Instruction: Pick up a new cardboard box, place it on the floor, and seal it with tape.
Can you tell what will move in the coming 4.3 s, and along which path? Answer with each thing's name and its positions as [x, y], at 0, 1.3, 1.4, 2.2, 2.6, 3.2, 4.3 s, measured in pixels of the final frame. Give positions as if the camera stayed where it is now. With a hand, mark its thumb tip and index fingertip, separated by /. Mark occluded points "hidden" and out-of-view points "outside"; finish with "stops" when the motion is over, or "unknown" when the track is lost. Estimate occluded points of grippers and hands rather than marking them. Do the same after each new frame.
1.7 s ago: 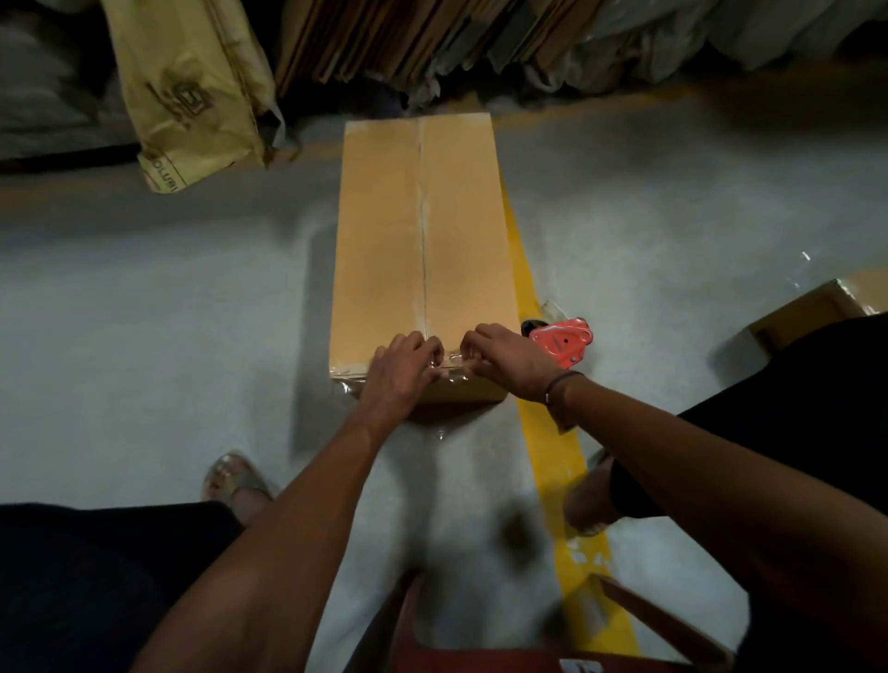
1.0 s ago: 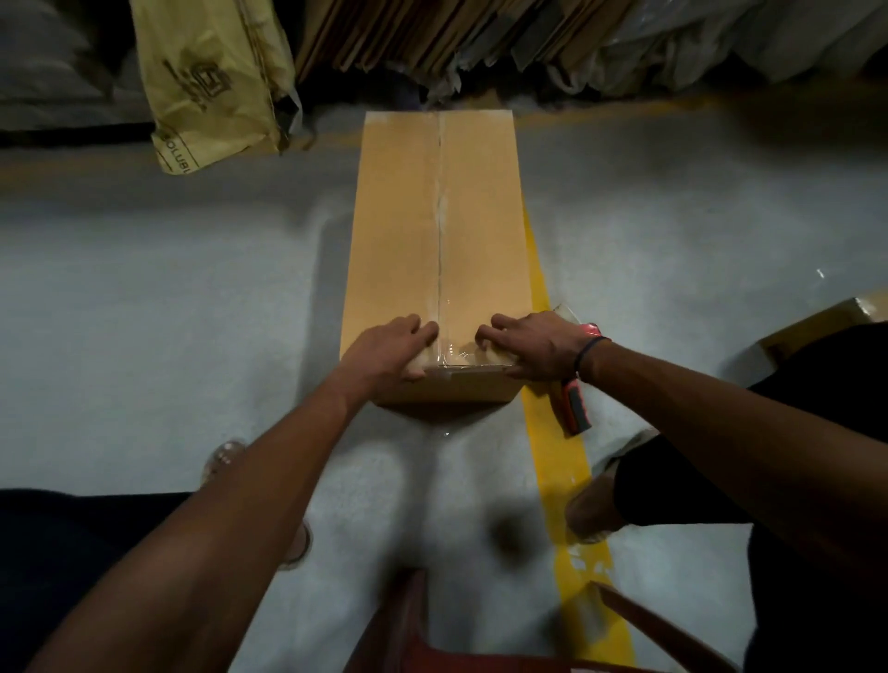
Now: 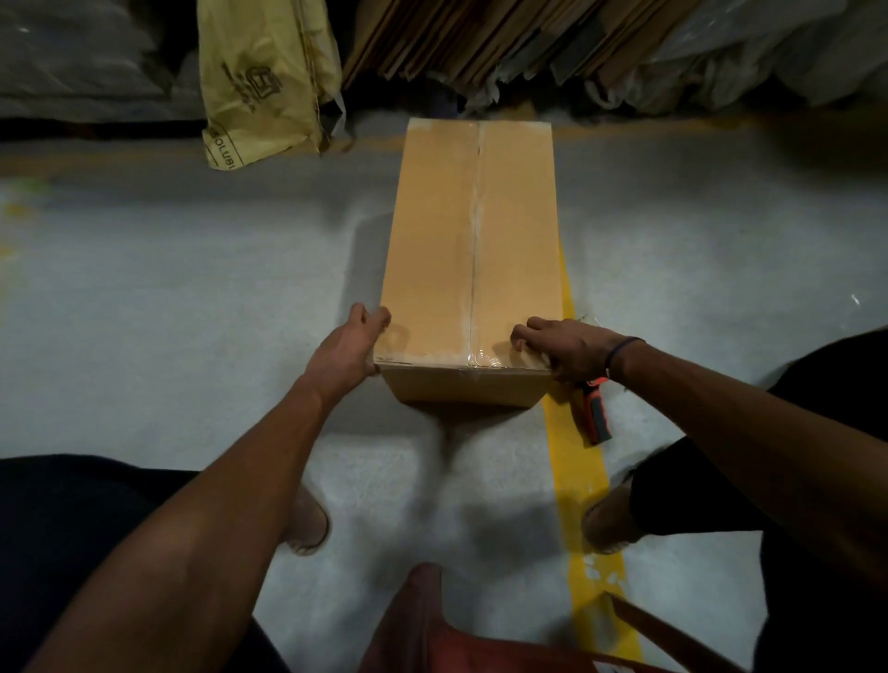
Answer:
taped brown cardboard box: [473, 255] [473, 255] [473, 255] [473, 258] [472, 257] [422, 297] [428, 300]
left hand: [377, 377]/[382, 328] [407, 359]/[375, 354] [406, 359]/[373, 353] [409, 356]/[402, 359] [398, 283]/[379, 283] [387, 345]/[390, 390] [336, 249]/[280, 215]
right hand: [552, 373]/[517, 345] [577, 352]/[537, 336] [579, 345]/[557, 317] [568, 323]/[551, 345] [541, 276]/[560, 282] [478, 305]/[504, 264] [380, 313]/[393, 268]

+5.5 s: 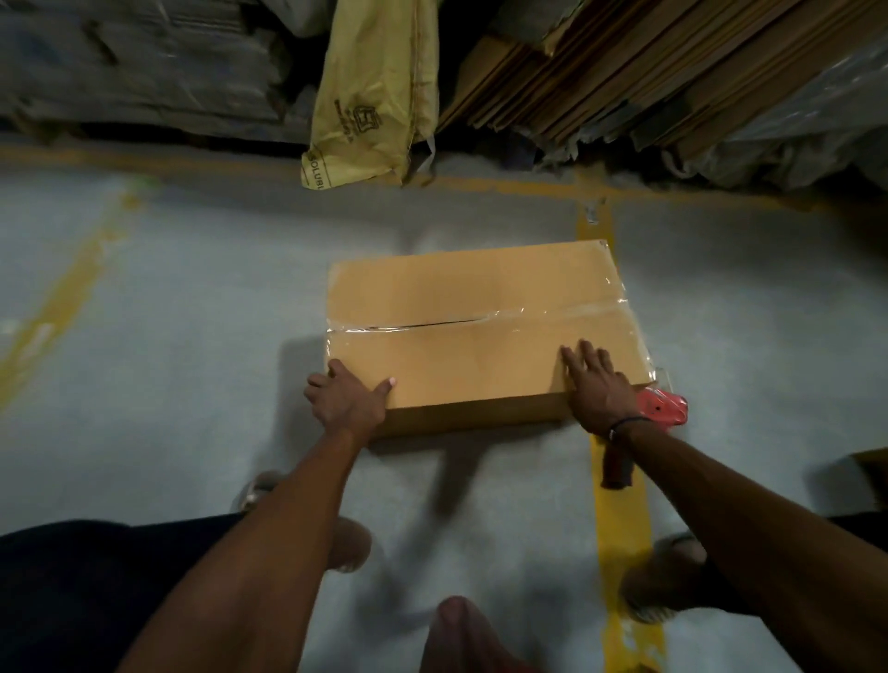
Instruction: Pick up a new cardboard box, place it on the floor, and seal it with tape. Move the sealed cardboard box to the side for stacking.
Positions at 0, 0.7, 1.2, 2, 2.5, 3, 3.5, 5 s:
taped brown cardboard box: [481, 333] [528, 366] [536, 366] [539, 344] [643, 239] outside outside outside
left hand: [393, 381]/[333, 375] [471, 484]/[463, 506] [433, 371]/[429, 372] [501, 302]/[487, 290] [580, 207]/[553, 195] outside outside outside
right hand: [576, 397]/[569, 345] [496, 482]/[554, 449] [562, 413]/[588, 403] [605, 348]/[621, 356] [708, 258]/[739, 271] outside outside outside

